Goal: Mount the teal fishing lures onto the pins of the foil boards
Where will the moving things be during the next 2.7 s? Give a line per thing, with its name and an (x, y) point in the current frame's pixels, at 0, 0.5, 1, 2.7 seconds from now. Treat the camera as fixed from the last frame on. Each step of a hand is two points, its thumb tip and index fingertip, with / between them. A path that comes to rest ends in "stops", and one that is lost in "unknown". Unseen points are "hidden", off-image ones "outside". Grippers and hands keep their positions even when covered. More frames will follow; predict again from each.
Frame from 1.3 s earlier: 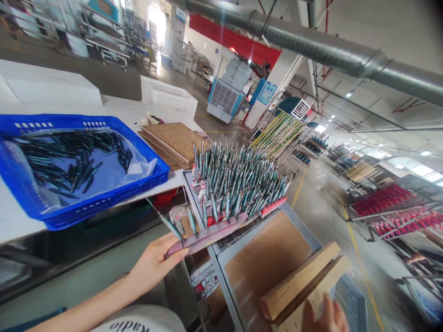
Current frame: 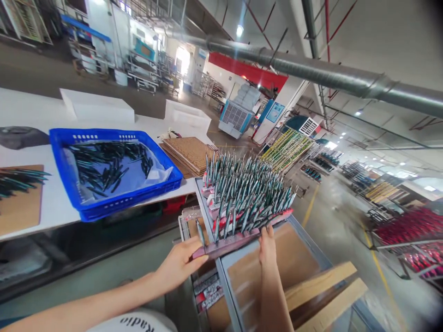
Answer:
silver and pale pink foil pin board: (228, 244) (229, 236) (248, 243) (240, 236)
left hand: (208, 256)/(199, 262) (208, 247)/(199, 254) (230, 254)/(224, 257) (228, 249)/(224, 240)

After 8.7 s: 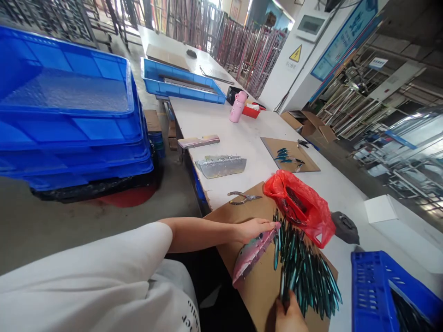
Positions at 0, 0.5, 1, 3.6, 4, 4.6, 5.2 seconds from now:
teal and silver fishing lure: hidden (314, 283) (300, 245) hidden hidden (296, 246) (294, 245)

